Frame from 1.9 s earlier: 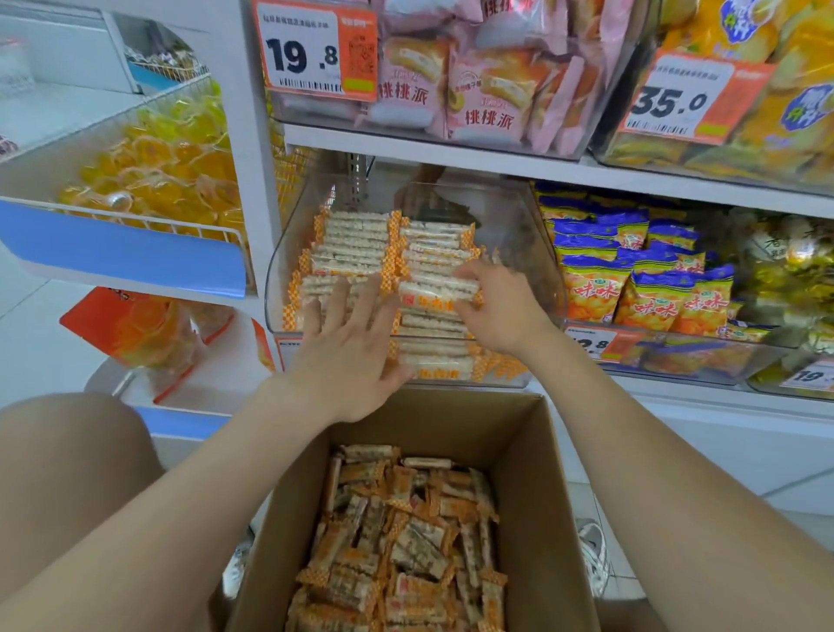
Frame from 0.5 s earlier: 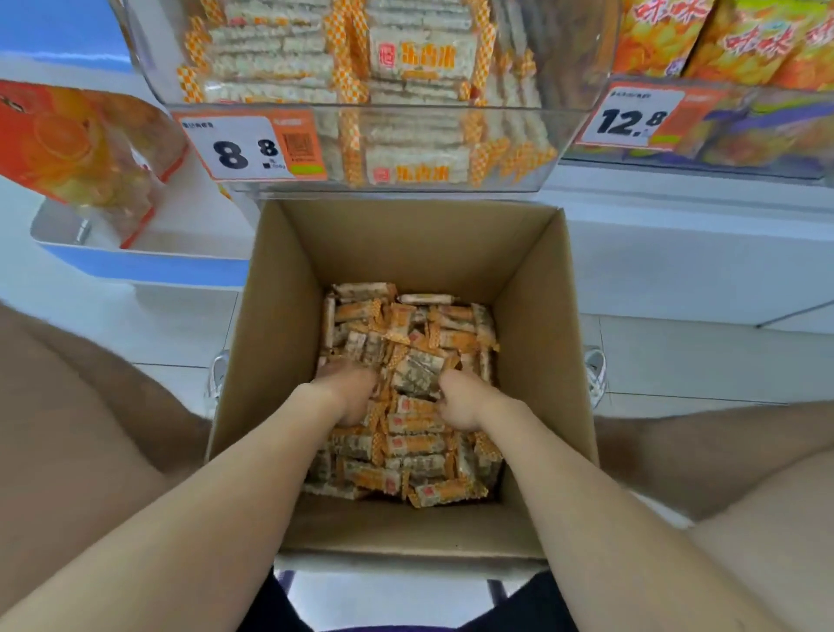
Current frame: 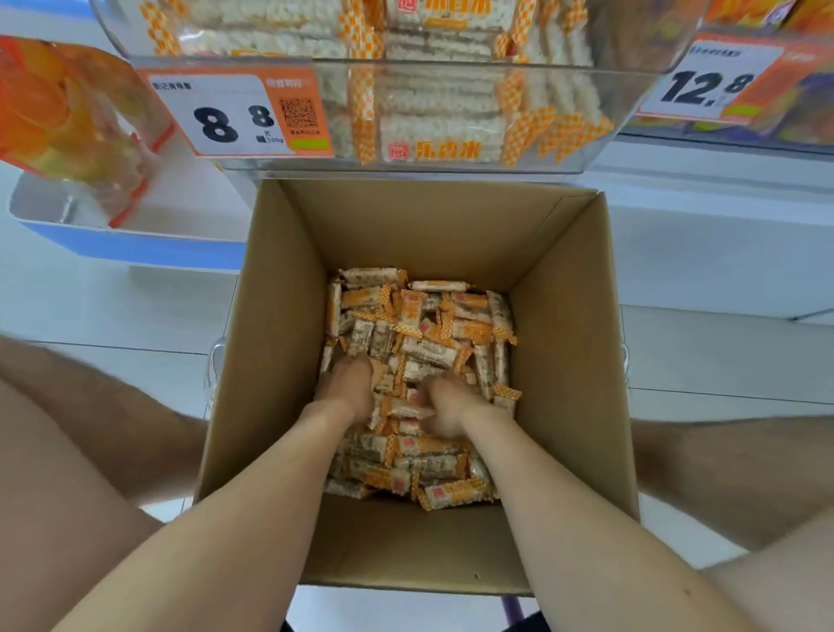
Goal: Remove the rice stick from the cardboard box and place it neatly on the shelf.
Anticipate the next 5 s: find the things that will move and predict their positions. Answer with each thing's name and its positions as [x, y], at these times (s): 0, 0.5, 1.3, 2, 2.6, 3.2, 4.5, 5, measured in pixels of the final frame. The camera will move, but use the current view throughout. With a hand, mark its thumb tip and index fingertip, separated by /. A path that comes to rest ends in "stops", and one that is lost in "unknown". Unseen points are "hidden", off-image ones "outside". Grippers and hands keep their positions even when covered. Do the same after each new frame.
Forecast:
orange-and-white wrapped rice stick: hidden [379, 362] [415, 273] [468, 174] [461, 10] [438, 37] [460, 37] [460, 37]
orange-and-white wrapped rice stick: hidden [437, 344] [481, 247] [470, 187] outside [438, 20] hidden [463, 4]
left hand: [360, 394]/[364, 369] [381, 367]/[371, 340] [424, 289]/[420, 248] [498, 155]/[460, 126] [368, 128]/outside [398, 115]/outside [350, 443]/[369, 436] [412, 417]/[401, 378]
right hand: [423, 423]/[424, 403] [437, 369]/[451, 337] [497, 251]/[478, 249] [454, 220]/[480, 150] [476, 44]/outside [486, 44]/outside [435, 459]/[431, 447] [446, 339]/[451, 333]

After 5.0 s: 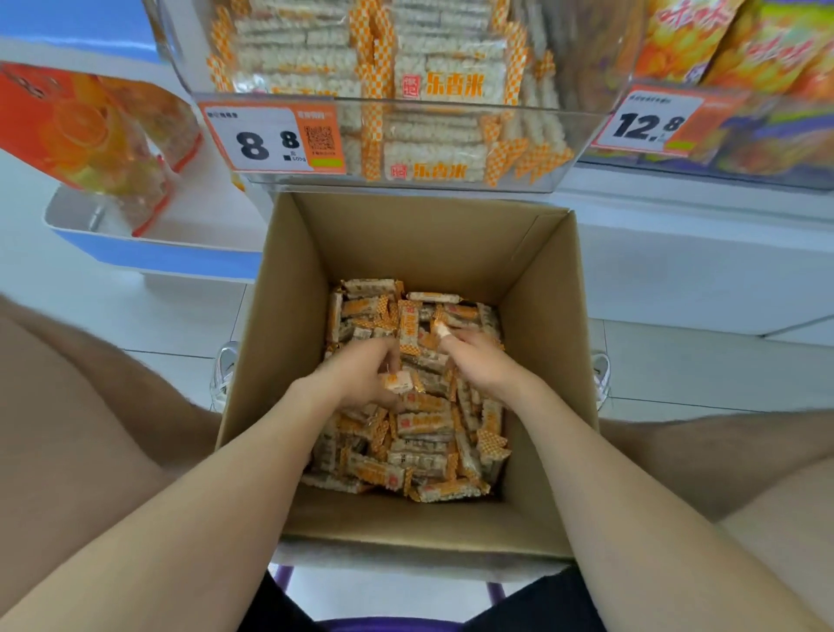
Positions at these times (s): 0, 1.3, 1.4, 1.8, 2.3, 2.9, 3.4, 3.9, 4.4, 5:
pair of wrapped rice sticks: [424, 365] [433, 213] [463, 143] [456, 75] [439, 99] [452, 119] stops
pair of wrapped rice sticks: hidden hidden hidden hidden hidden hidden hidden hidden [400, 369] [422, 317]
left hand: [406, 410]/[397, 374] [421, 211]/[422, 140] [388, 103]/[374, 37] [384, 139]/[382, 35] [390, 155]/[386, 81] [389, 361]/[395, 351] [359, 395]/[384, 360] [368, 408]/[374, 386] [381, 385]/[386, 358] [422, 318]/[422, 297]
right hand: [438, 339]/[443, 336] [444, 250]/[429, 168] [479, 166]/[471, 66] [471, 84]/[449, 40] [488, 72]/[481, 102] [452, 377]/[455, 389] [421, 418]/[414, 377] [422, 453]/[416, 402] [408, 365]/[424, 342] [438, 336]/[423, 292]

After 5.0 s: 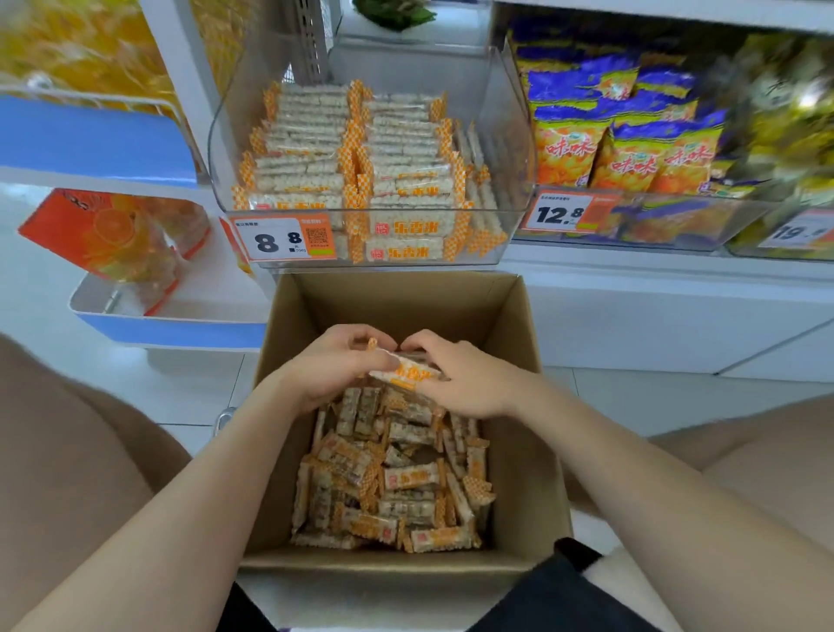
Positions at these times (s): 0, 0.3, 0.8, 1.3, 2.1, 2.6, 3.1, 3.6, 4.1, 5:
pair of wrapped rice sticks: [404, 370] [437, 274] [479, 105] [469, 117] [472, 126] stops
pair of wrapped rice sticks: hidden hidden hidden hidden hidden hidden [419, 385] [411, 350] [464, 233] [506, 168]
left hand: [400, 367]/[400, 350] [424, 252]/[407, 212] [425, 183]/[412, 158] [421, 183]/[405, 168] [360, 465]/[374, 444] [363, 474]/[361, 463] [390, 422]/[390, 399] [415, 379]/[411, 310] [450, 218]/[414, 170] [503, 171]/[490, 172]
right hand: [415, 382]/[401, 347] [462, 293]/[458, 253] [494, 130]/[480, 68] [459, 146]/[466, 104] [452, 432]/[441, 435] [429, 491]/[421, 473] [435, 378]/[431, 367] [421, 346]/[402, 330] [481, 259]/[487, 219] [501, 181]/[520, 190]

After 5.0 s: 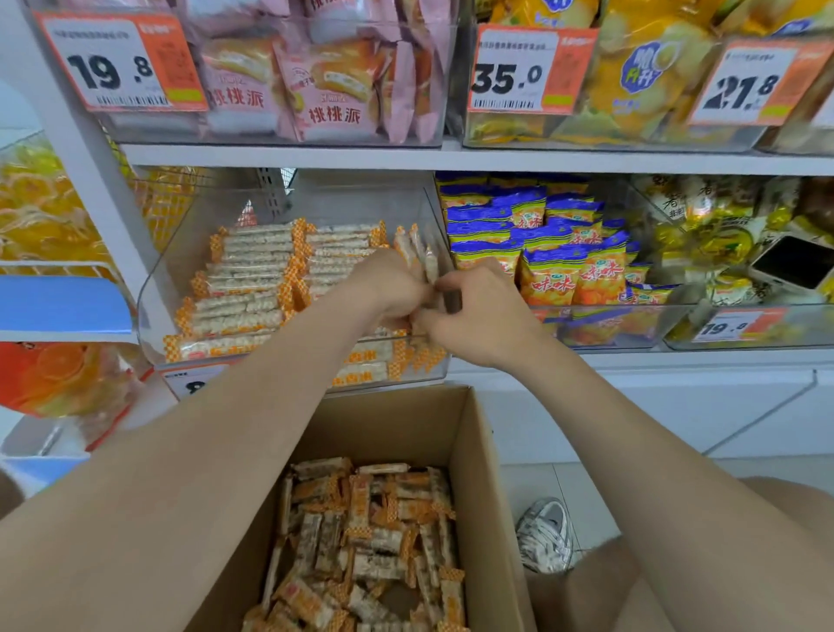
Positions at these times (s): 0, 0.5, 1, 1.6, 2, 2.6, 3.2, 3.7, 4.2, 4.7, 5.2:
orange-and-white wrapped rice stick: hidden hidden hidden hidden hidden [393, 564] [375, 486] [430, 360] [406, 300] stops
orange-and-white wrapped rice stick: hidden hidden hidden hidden hidden [350, 600] [329, 481] [325, 372] [354, 318] [343, 317] [334, 297]
left hand: [431, 299]/[418, 301] [442, 288]/[423, 265] [430, 296]/[429, 275] [360, 582]/[368, 563] [304, 629]/[327, 594] [346, 594]/[350, 587] [346, 504]/[350, 463] [341, 382]/[348, 369] [349, 330]/[357, 310] [355, 323]/[335, 341] [354, 308]/[318, 327]
right hand: [422, 315]/[442, 321] [455, 307]/[461, 286] [451, 320]/[476, 292] [406, 582]/[410, 580] outside/[417, 626] [410, 574]/[399, 546] [376, 523]/[376, 510] [433, 370]/[451, 351] [392, 297]/[397, 283] [397, 315]/[401, 316] [417, 314]/[412, 311]

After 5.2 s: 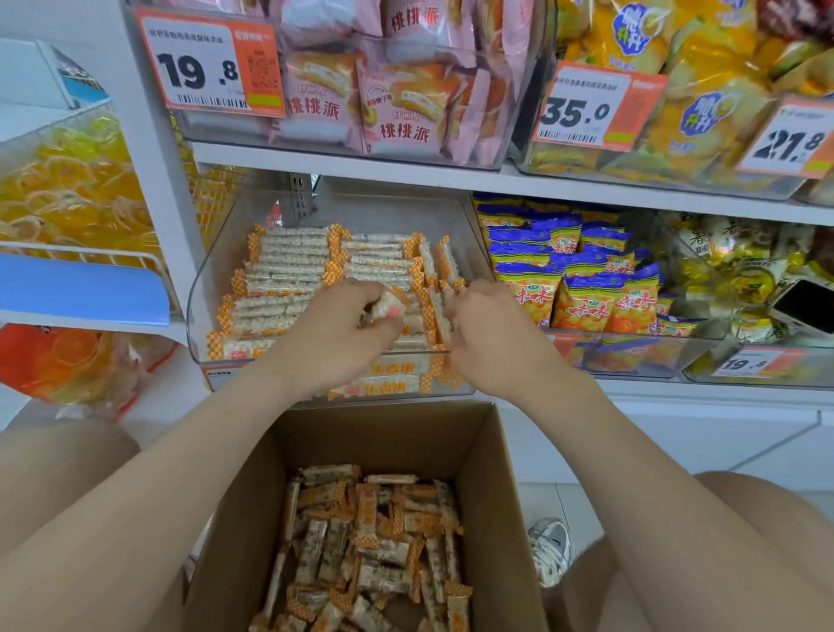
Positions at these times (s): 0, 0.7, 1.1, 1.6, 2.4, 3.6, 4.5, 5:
orange-and-white wrapped rice stick: [386, 308] [429, 271] [415, 255] [423, 250] stops
left hand: [404, 319]/[369, 336] [417, 286]/[388, 244] [410, 319]/[393, 280] [410, 323]/[392, 275] [404, 282]/[386, 256] [447, 287]/[452, 257] [373, 322]/[360, 284] [365, 554]/[358, 541]
right hand: [461, 330]/[454, 326] [444, 286]/[449, 282] [435, 265]/[429, 247] [440, 264]/[431, 258] [453, 302]/[445, 303] [455, 299]/[457, 312] [422, 374]/[422, 306] [415, 581]/[422, 590]

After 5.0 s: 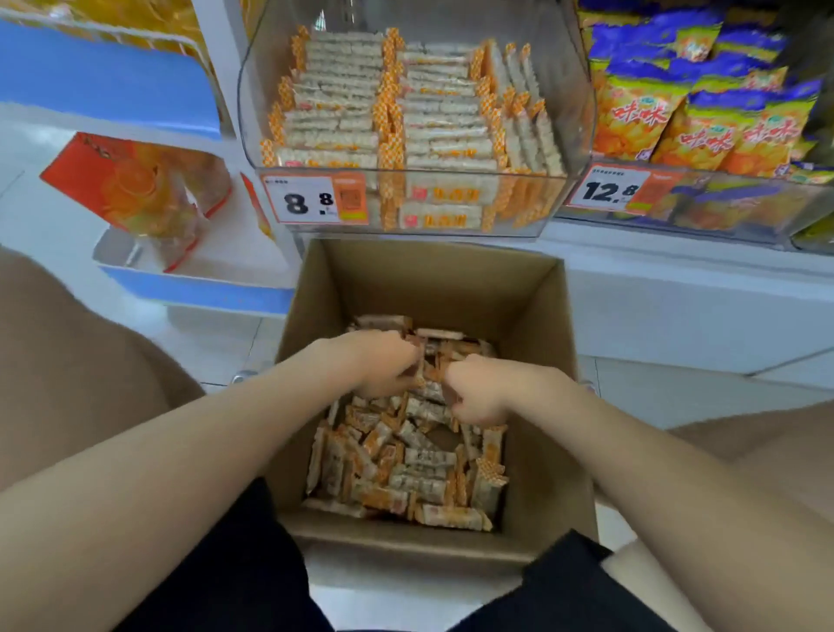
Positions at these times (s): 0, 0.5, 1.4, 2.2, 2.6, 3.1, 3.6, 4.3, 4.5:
orange-and-white wrapped rice stick: hidden hidden [397, 388] [417, 328] [424, 221] [351, 20] [325, 7] [315, 4] outside
orange-and-white wrapped rice stick: hidden hidden [447, 371] [451, 330] [431, 221] [353, 8] outside outside outside
left hand: [415, 379]/[408, 371] [344, 449]/[365, 433] [405, 389]/[393, 381] [410, 296]/[430, 298] [429, 187]/[422, 166] [291, 133]/[262, 54] [299, 124]/[281, 111] [296, 113]/[277, 103] [323, 126]/[322, 110]
right hand: [458, 405]/[464, 414] [404, 515]/[411, 455] [449, 379]/[452, 358] [435, 333]/[446, 303] [437, 247]/[449, 185] [398, 83]/[394, 19] [394, 51]/outside [375, 51]/[359, 2] [400, 103]/[371, 106]

